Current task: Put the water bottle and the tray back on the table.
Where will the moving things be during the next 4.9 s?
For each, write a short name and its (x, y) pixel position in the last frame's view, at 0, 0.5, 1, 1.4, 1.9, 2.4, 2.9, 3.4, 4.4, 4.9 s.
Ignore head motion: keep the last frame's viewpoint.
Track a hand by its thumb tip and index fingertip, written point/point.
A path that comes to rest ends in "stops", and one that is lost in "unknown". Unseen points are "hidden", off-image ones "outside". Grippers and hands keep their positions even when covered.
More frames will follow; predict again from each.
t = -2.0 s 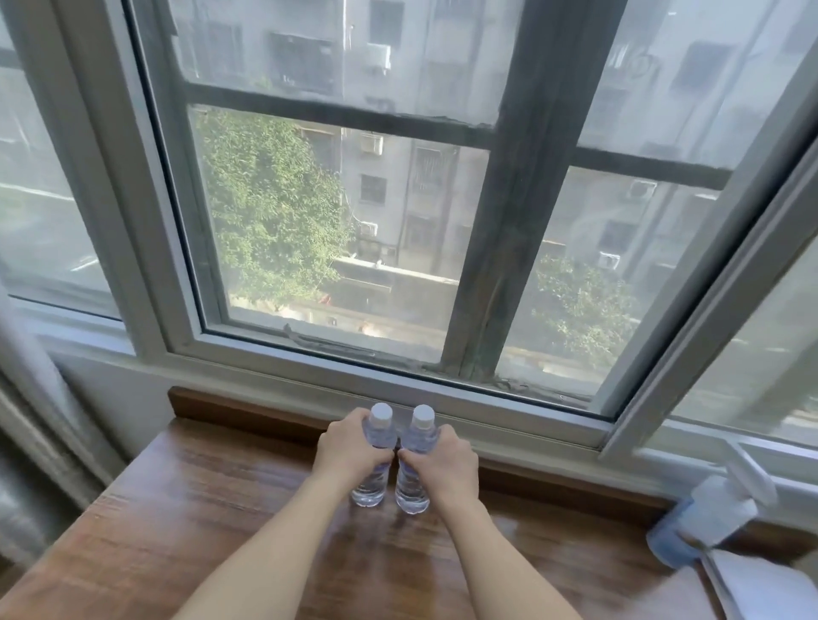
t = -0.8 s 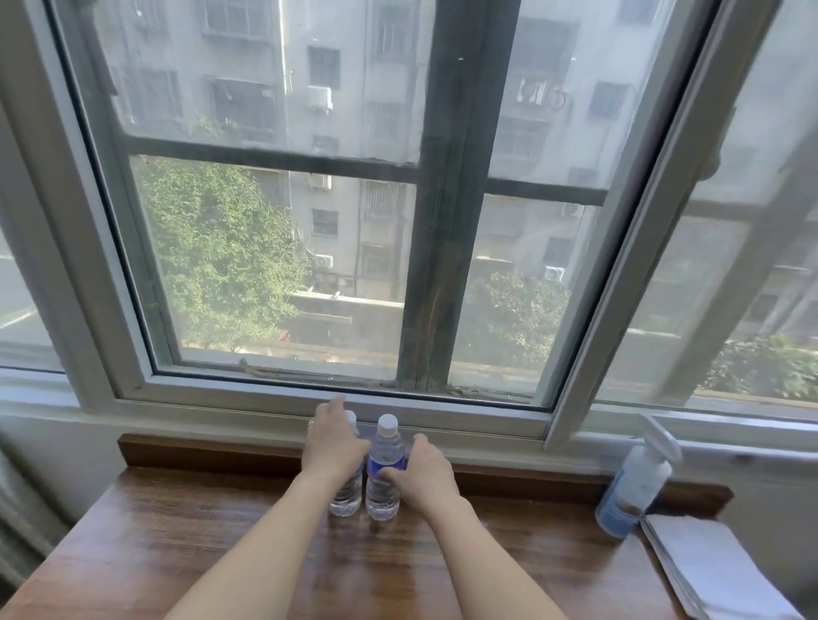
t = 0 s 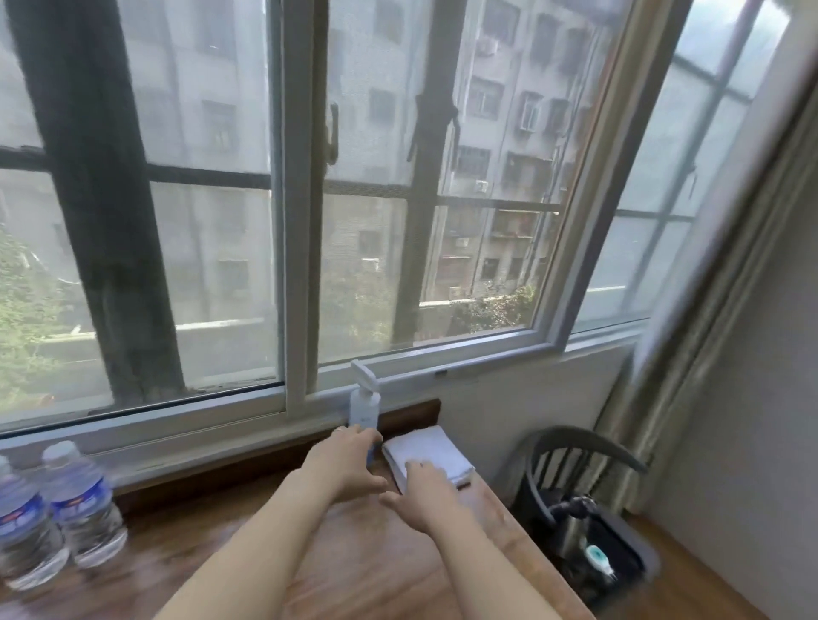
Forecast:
black tray with kettle and glasses: (596, 552) (596, 552) (596, 552) (596, 552) (596, 552) (596, 552) (596, 552) (591, 553) (599, 552) (629, 524)
white and teal plug-in repellent: (598, 560) (598, 560) (598, 560) (598, 560) (598, 560) (598, 560) (598, 560) (598, 560) (603, 564) (634, 534)
small amber liquid bottle: hidden hidden hidden (573, 574) (573, 574) (573, 574) (573, 574) (573, 574) (586, 576) (619, 549)
left hand: (388, 483)/(382, 437) (583, 523)/(554, 472) (656, 516)/(629, 480) (682, 516)/(635, 479) (667, 510)/(610, 489) (654, 509)/(602, 514) (624, 538)/(579, 551) (586, 547)/(540, 569) (591, 551)/(551, 567) (623, 521)/(586, 544)
right hand: (380, 489)/(409, 472) (580, 519)/(595, 500) (662, 522)/(678, 516) (702, 517)/(715, 511) (688, 496)/(693, 484) (668, 499)/(664, 480) (637, 530)/(632, 512) (608, 542)/(618, 528) (610, 536)/(626, 526) (641, 506)/(651, 496)

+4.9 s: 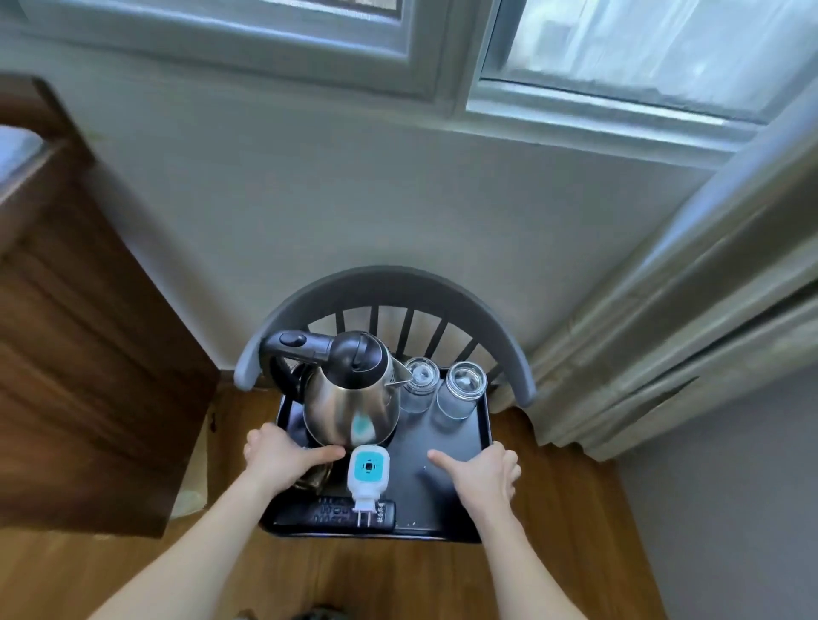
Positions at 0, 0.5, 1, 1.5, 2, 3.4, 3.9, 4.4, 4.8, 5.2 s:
black tray with kettle and glasses: (381, 458) (346, 430) outside outside outside outside outside outside outside outside
white and teal plug-in repellent: (368, 474) (327, 454) outside outside outside outside outside outside outside outside
small amber liquid bottle: (313, 476) (240, 476) outside outside outside outside outside outside outside outside
left hand: (348, 447)/(281, 440) (285, 420)/(190, 436) outside unknown
right hand: (428, 447)/(490, 447) (414, 401)/(500, 390) (89, 353)/(278, 324) outside outside outside outside outside outside outside

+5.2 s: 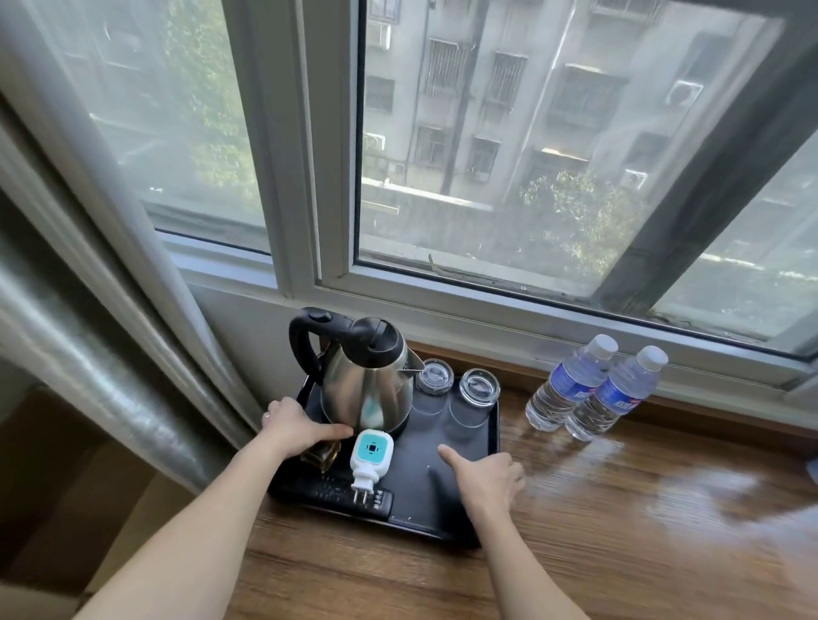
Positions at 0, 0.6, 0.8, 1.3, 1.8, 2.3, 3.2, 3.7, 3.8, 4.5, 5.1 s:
water bottle with blue label: (570, 384) (570, 384) (570, 384) (570, 384) (570, 384) (570, 384) (574, 386) (562, 386) (562, 387) (557, 397) (497, 395)
water bottle with blue label: (617, 394) (617, 394) (617, 394) (617, 394) (617, 394) (617, 394) (616, 397) (611, 396) (610, 396) (611, 406) (553, 418)
small amber liquid bottle: (322, 454) (321, 457) (324, 461) (334, 465) (334, 463) (332, 461) stops
left hand: (355, 427)/(292, 412) (343, 433)/(306, 411) (341, 447)/(311, 426) (344, 444)/(318, 428) (345, 446)/(321, 424) (451, 398)/(432, 388) (623, 403)/(585, 339) (598, 400)/(569, 358) (598, 400)/(570, 362) (599, 409)/(570, 376) (536, 420)/(508, 375)
right hand: (442, 445)/(497, 464) (392, 452)/(432, 421) (371, 450)/(390, 438) (366, 447)/(370, 448) (366, 444)/(375, 449) (463, 424)/(482, 415) (618, 408)/(662, 386) (602, 407)/(634, 376) (603, 406)/(631, 375) (607, 410)/(628, 399) (543, 425)/(573, 409)

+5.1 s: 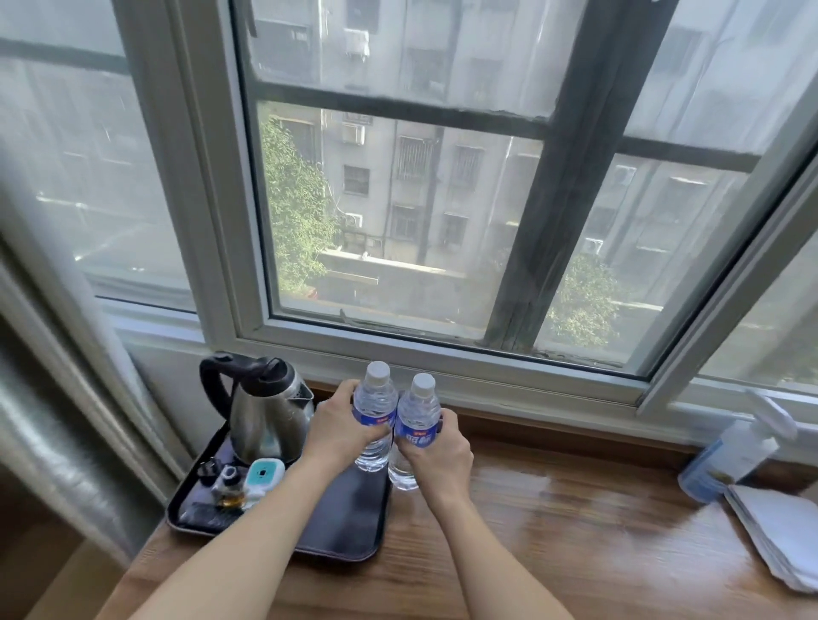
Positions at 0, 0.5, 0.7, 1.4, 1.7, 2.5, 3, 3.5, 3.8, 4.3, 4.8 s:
water bottle with blue label: (373, 417) (317, 457) (313, 466) (313, 468) (313, 470) (316, 462) (319, 453) (320, 453) (321, 464) (319, 477) (318, 477)
water bottle with blue label: (415, 432) (356, 472) (352, 476) (352, 481) (353, 483) (357, 479) (363, 463) (361, 469) (365, 474) (364, 485) (365, 483)
left hand: (390, 430)/(370, 394) (328, 472)/(313, 432) (324, 480)/(308, 440) (324, 488)/(309, 433) (323, 497)/(301, 434) (333, 505)/(286, 445) (332, 506)/(302, 462) (326, 505)/(306, 470) (328, 519)/(311, 484) (323, 536)/(311, 497) (322, 536)/(309, 497)
right hand: (395, 433)/(425, 420) (336, 474)/(367, 459) (333, 479)/(365, 463) (330, 492)/(370, 467) (337, 498)/(390, 462) (322, 508)/(364, 476) (336, 515)/(387, 473) (339, 517)/(372, 473) (343, 521)/(378, 478) (341, 534)/(378, 493) (337, 536)/(370, 501)

